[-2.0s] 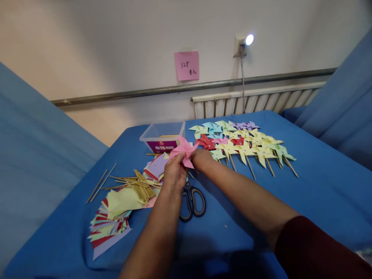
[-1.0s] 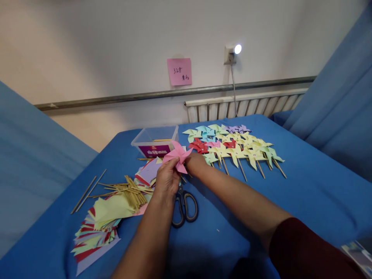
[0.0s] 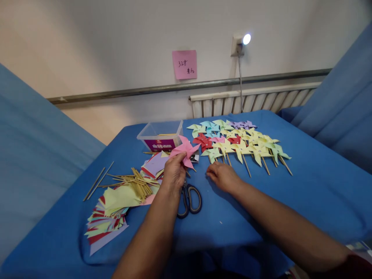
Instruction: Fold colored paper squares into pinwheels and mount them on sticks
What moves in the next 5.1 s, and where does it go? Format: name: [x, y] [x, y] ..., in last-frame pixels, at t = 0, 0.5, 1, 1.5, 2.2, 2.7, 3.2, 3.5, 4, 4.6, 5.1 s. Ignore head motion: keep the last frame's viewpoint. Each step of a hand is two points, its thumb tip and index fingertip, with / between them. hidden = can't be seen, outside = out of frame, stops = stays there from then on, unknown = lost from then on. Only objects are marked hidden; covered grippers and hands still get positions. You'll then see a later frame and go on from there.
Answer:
pink paper pinwheel: [186, 150] [189, 151] [192, 151] [195, 153] [204, 157] [205, 157] [205, 155] [206, 154] [207, 153] [209, 156] [208, 157]
left hand: [187, 152]/[185, 151] [191, 154]/[189, 153] [195, 154]/[193, 155] [195, 156]/[195, 159] [208, 160]/[203, 167] [208, 161]/[203, 168] [208, 161]/[206, 165] [208, 162]/[206, 164] [207, 162]/[207, 159] [208, 161]/[207, 160] [209, 162]/[206, 162]
right hand: [209, 174]/[208, 174] [210, 175]/[210, 176] [213, 174]/[212, 176] [210, 174]/[208, 176] [211, 160]/[209, 161] [212, 160]/[210, 161] [212, 161]/[210, 161] [211, 160]/[209, 162] stops

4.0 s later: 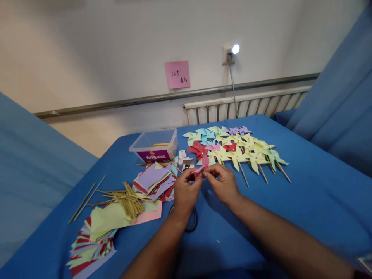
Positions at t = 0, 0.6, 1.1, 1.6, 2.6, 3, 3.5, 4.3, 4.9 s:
pink paper pinwheel: [202, 165] [204, 168] [203, 169] [203, 171] [201, 167] [198, 164] [188, 167] [169, 162] [172, 161]
wooden stick: hidden hidden hidden hidden hidden hidden hidden [184, 179] [196, 174]
left hand: [202, 174]/[202, 171] [203, 174]/[202, 172] [204, 175]/[202, 175] [205, 175]/[203, 176] [206, 175]/[204, 170] [204, 175]/[202, 169] [192, 168]/[189, 173] [172, 164]/[169, 165] [174, 163]/[171, 163]
right hand: [205, 173]/[204, 175] [203, 173]/[204, 174] [203, 174]/[204, 175] [204, 173]/[206, 176] [208, 170]/[206, 170] [202, 177]/[199, 170] [194, 190]/[189, 174] [193, 183]/[189, 181] [206, 175]/[207, 179]

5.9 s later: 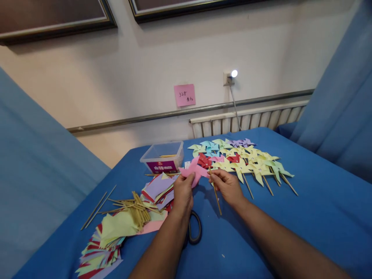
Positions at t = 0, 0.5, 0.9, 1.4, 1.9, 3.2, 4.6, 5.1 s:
pink paper pinwheel: [195, 170] [202, 170] [204, 170] [204, 171] [204, 171] [207, 171] [210, 170] [210, 171]
wooden stick: [216, 194] [213, 196] [213, 196] [213, 197] [213, 197] [211, 198] [211, 199] [208, 199]
left hand: [197, 172]/[195, 172] [203, 174]/[200, 173] [206, 176]/[201, 174] [206, 175]/[202, 175] [206, 175]/[202, 177] [209, 177]/[203, 176] [209, 178]/[205, 174] [209, 178]/[205, 173]
right hand: [211, 175]/[208, 174] [208, 178]/[206, 179] [206, 181]/[208, 183] [206, 182]/[209, 184] [205, 182]/[209, 184] [207, 181]/[210, 186] stops

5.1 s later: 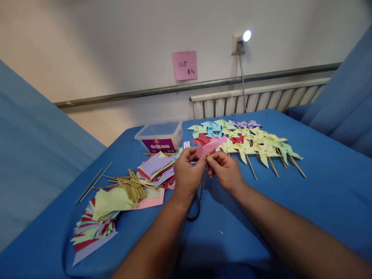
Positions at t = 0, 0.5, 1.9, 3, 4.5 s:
wooden stick: [204, 178] [211, 177] [213, 178] [212, 178] [206, 180]

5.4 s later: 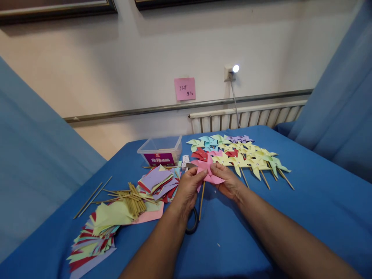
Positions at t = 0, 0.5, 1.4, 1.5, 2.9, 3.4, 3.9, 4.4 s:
wooden stick: [202, 198] [200, 197] [201, 200] [201, 200] [198, 206] [205, 203] [206, 206] hidden
left hand: [210, 171]/[207, 172] [207, 169]/[203, 173] [209, 171]/[202, 179] [209, 172]/[203, 179] [209, 171]/[208, 171] [215, 173]/[206, 168] [214, 174]/[204, 161] [208, 172]/[203, 170]
right hand: [211, 166]/[211, 170] [211, 163]/[210, 166] [210, 169]/[204, 160] [208, 170]/[202, 163] [212, 169]/[209, 163] [214, 167]/[210, 166] stops

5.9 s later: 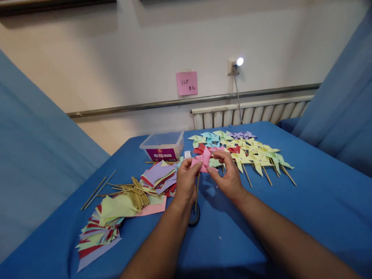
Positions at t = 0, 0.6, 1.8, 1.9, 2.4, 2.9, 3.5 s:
pink paper pinwheel: [203, 160] [204, 162] [214, 160] [214, 160] [214, 161] [215, 159] [208, 164]
wooden stick: [198, 189] [202, 190] [207, 194] [206, 194] [205, 193] [204, 189] [199, 188]
left hand: [203, 162]/[198, 162] [205, 164]/[199, 165] [210, 163]/[210, 164] [210, 163]/[210, 164] [208, 162]/[209, 165] [213, 164]/[212, 164] [206, 163]/[203, 165]
right hand: [209, 168]/[213, 155] [205, 170]/[208, 160] [213, 161]/[212, 160] [213, 162]/[212, 160] [213, 162]/[212, 161] [215, 160]/[213, 159] [211, 167]/[209, 167]

